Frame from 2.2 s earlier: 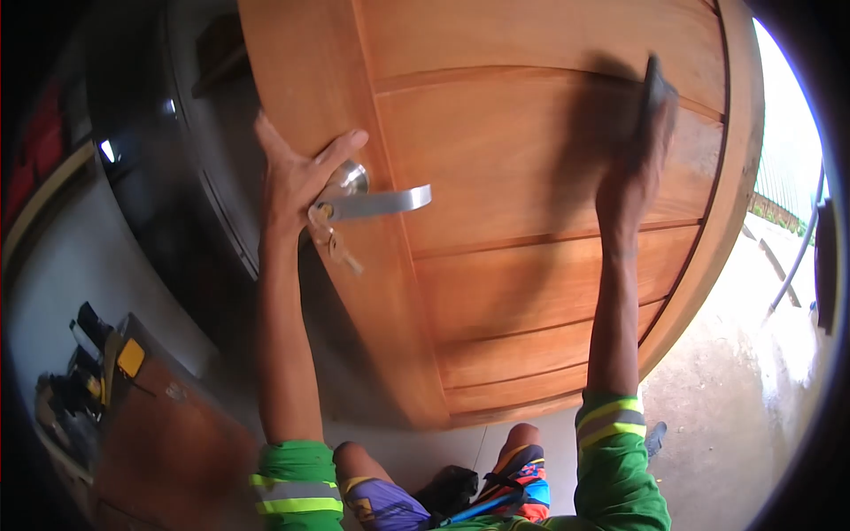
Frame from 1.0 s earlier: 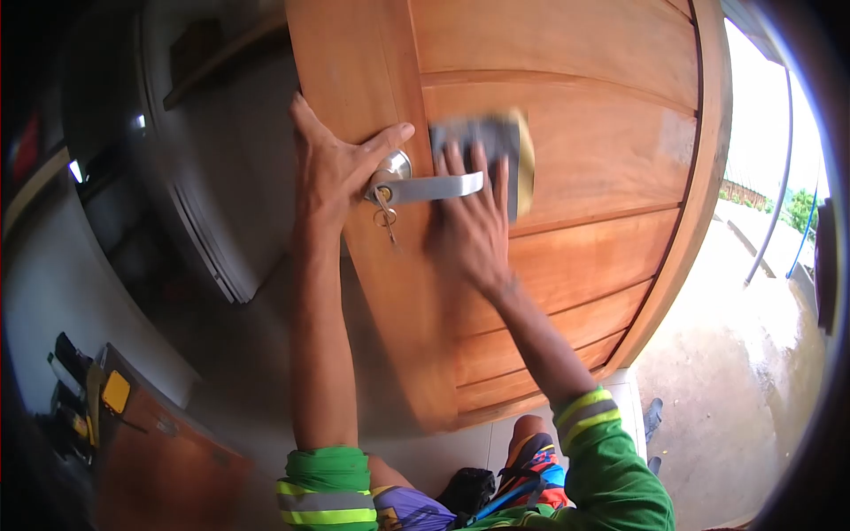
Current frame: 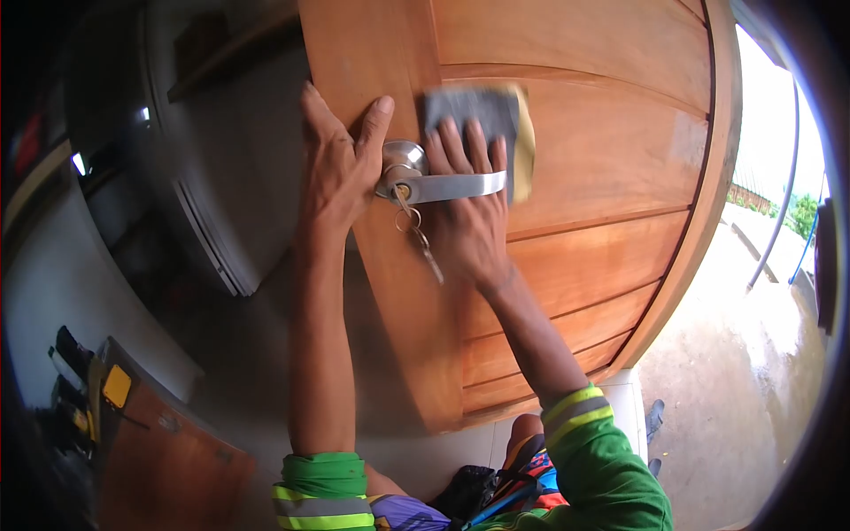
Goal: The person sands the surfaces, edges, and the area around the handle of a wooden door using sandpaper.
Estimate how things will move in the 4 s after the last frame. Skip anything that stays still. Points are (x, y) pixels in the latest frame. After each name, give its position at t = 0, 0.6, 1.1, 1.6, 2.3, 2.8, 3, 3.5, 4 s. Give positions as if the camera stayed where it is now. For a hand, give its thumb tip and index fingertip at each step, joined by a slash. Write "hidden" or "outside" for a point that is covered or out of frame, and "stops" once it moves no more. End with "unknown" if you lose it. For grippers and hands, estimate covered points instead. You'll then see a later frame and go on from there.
folded gray sandpaper: (475, 138) (474, 236) (479, 194) (485, 136) (437, 78) (461, 50) outside (379, 70) (360, 85)
left hand: (390, 103)/(325, 88) (378, 99)/(325, 92) (379, 101)/(323, 89) (355, 98)/(314, 87) (339, 87)/(318, 70) (354, 86)/(324, 72) (367, 87)/(323, 74) (374, 195)/(357, 164) (384, 163)/(368, 176)
right hand: (442, 203)/(433, 150) (439, 277)/(437, 235) (440, 254)/(430, 208) (467, 204)/(442, 157) (457, 141)/(402, 113) (470, 122)/(423, 96) (452, 80)/(404, 35) (424, 96)/(362, 93) (402, 104)/(346, 102)

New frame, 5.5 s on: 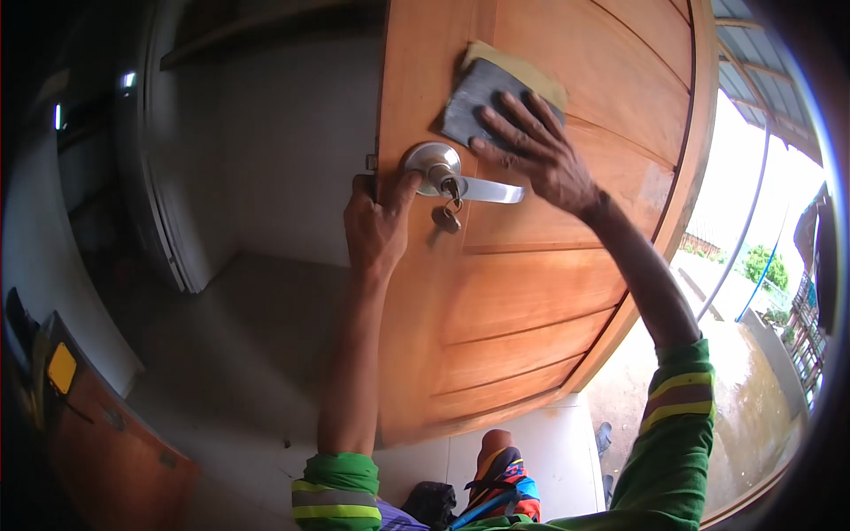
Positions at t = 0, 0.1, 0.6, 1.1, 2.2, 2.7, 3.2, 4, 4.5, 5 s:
folded gray sandpaper: (502, 104) (506, 112) (518, 166) (494, 118) (481, 238) (500, 202) (406, 328) (353, 158) (385, 153) (336, 189)
wooden door with lever handle: (547, 226) (548, 232) (562, 228) (555, 225) (551, 222) (558, 225) (565, 226) (558, 218) (564, 220) (562, 227)
left hand: (415, 173)/(386, 184) (417, 174)/(389, 185) (414, 178)/(385, 184) (414, 178)/(384, 182) (409, 178)/(384, 181) (389, 180)/(379, 184) (396, 374)/(371, 339) (387, 194)/(390, 138) (384, 202)/(385, 134) (358, 218)/(395, 159)
right hand: (509, 152)/(466, 139) (506, 166)/(469, 145) (475, 219)/(479, 171) (455, 179)/(451, 141) (437, 261)/(450, 220) (454, 254)/(453, 213) (436, 397)/(412, 348) (465, 194)/(455, 178) (468, 197)/(462, 183) (472, 196)/(461, 178)

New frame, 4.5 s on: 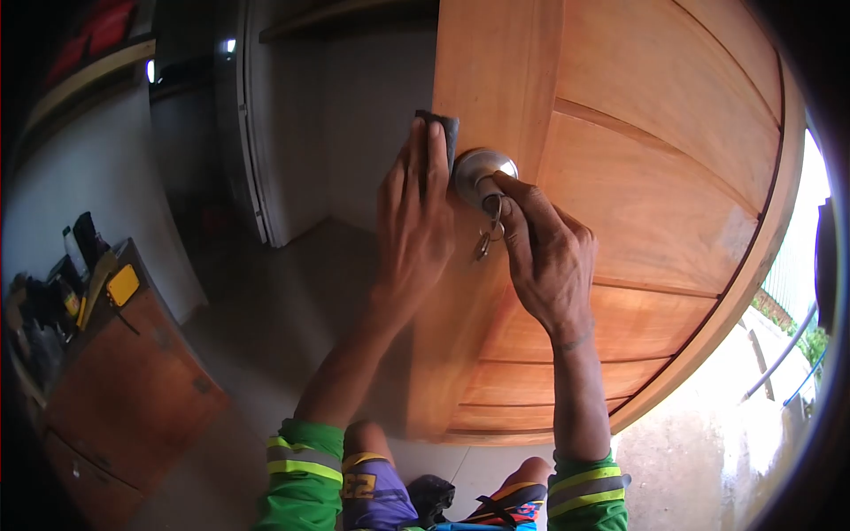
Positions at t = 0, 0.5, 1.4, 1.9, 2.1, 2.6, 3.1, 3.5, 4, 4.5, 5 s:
folded gray sandpaper: (433, 149) (386, 177) (420, 125) (400, 191) (406, 207) (410, 203) (399, 155) (396, 209) (437, 153) outside (415, 105)
wooden door with lever handle: (614, 247) (610, 255) (605, 250) (604, 250) (603, 246) (595, 238) (605, 247) (611, 252) (614, 253) (621, 254) (620, 251)
left hand: (431, 196)/(431, 131) (407, 207)/(443, 156) (406, 181)/(461, 136) (431, 225)/(440, 171) (444, 229)/(445, 177) (442, 232)/(442, 184) (443, 215)/(444, 155) (431, 251)/(431, 191) (424, 201)/(427, 132) (431, 71)/outside (422, 117)/(464, 58)
right hand: (503, 203)/(502, 188) (508, 203)/(503, 183) (506, 207)/(501, 181) (493, 205)/(495, 184) (494, 201)/(496, 181) (491, 197)/(494, 174) (500, 212)/(501, 186) (498, 215)/(501, 191) (502, 212)/(501, 189) (509, 225)/(510, 195) (508, 219)/(506, 193)

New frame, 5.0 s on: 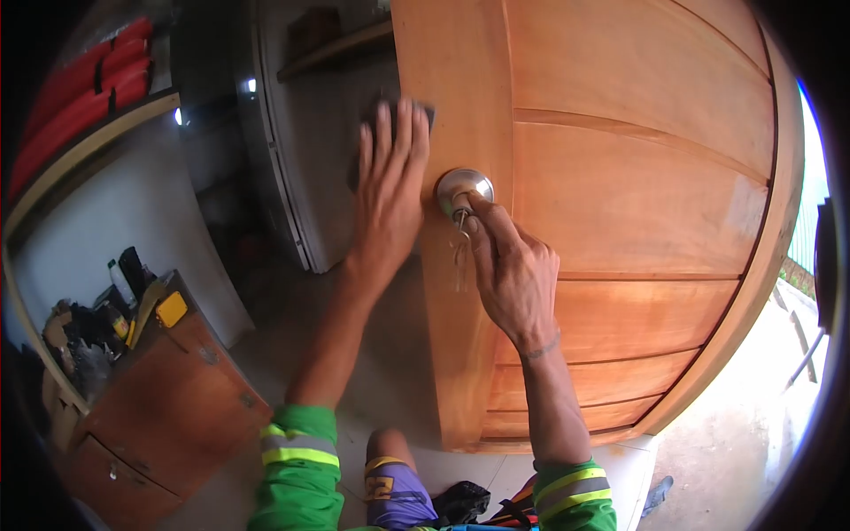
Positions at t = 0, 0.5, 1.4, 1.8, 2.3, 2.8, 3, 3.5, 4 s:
folded gray sandpaper: (390, 141) (395, 42) (416, 12) (426, 55) (451, 80) (456, 67) (458, 62) (398, 19) outside
wooden door with lever handle: (595, 239) (595, 238) (601, 234) (607, 238) (609, 239) (604, 238) (612, 238) stops
left hand: (400, 149)/(421, 94) (404, 98)/(429, 49) (410, 57)/(451, 13) (430, 86)/(489, 51) (437, 111)/(498, 107) (438, 17)/outside (450, 81)/(515, 73) (410, 65)/(466, 25) (412, 17)/outside

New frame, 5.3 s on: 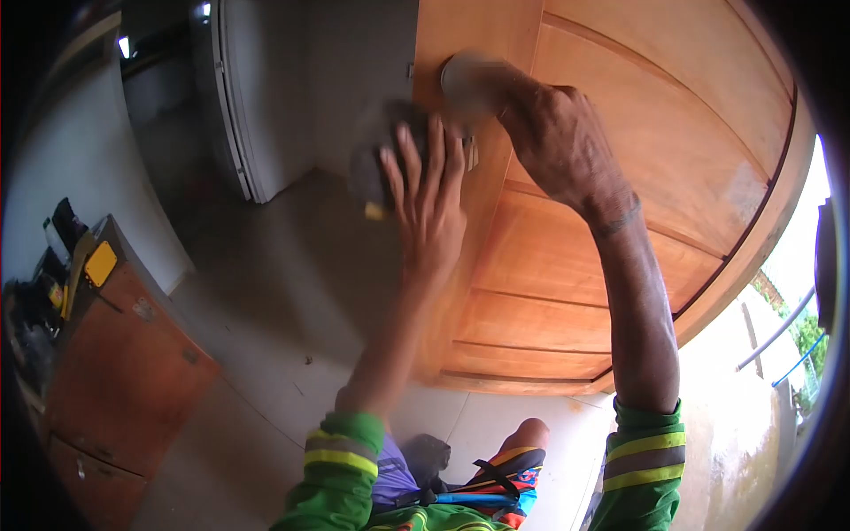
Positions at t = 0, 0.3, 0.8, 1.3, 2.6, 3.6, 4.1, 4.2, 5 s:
folded gray sandpaper: (401, 157) (427, 174) (426, 230) (397, 255) (444, 319) (528, 215) (527, 220) (502, 252) (485, 240)
wooden door with lever handle: (584, 189) (571, 202) (573, 210) (586, 204) (578, 177) (603, 202) (607, 217) (607, 217) (601, 214)
left hand: (443, 202)/(455, 150) (460, 202)/(473, 154) (453, 246)/(467, 208) (421, 269)/(427, 230) (424, 352)/(448, 331) (440, 110)/(434, 116) (439, 118)/(450, 98) (438, 118)/(449, 95) (436, 121)/(448, 116)
right hand: (493, 97)/(486, 82) (498, 99)/(488, 88) (498, 96)/(491, 85) (503, 105)/(497, 92) (523, 263)/(551, 203) (494, 251)/(519, 208) (466, 248)/(505, 193) (447, 263)/(486, 216) (424, 246)/(459, 194)

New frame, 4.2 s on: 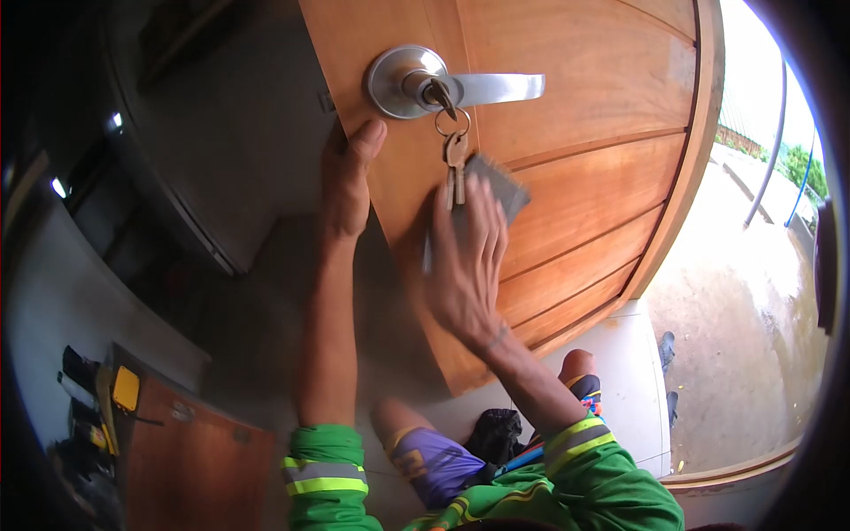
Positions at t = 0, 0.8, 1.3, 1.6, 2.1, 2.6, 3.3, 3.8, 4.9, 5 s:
folded gray sandpaper: (478, 207) (459, 204) (454, 164) (450, 175) (472, 145) (441, 233) (462, 270) (472, 256) (460, 284) (458, 282)
wooden door with lever handle: (552, 135) (545, 134) (540, 141) (536, 141) (533, 143) (529, 138) (543, 131) (524, 137) (540, 133) (539, 130)
left hand: (372, 118)/(373, 95) (371, 120)/(379, 112) (367, 126)/(380, 126) (368, 124)/(384, 126) (367, 123)/(383, 117) (360, 123)/(377, 117) (359, 130)/(372, 112) (384, 134)/(383, 130) stops
right hand: (436, 239)/(450, 183) (409, 233)/(418, 174) (403, 196)/(427, 126) (412, 210)/(422, 138) (408, 175)/(440, 106) (401, 256)/(409, 201) (426, 295)/(421, 252) (423, 277)/(445, 234) (424, 294)/(422, 257) (421, 304)/(413, 268)

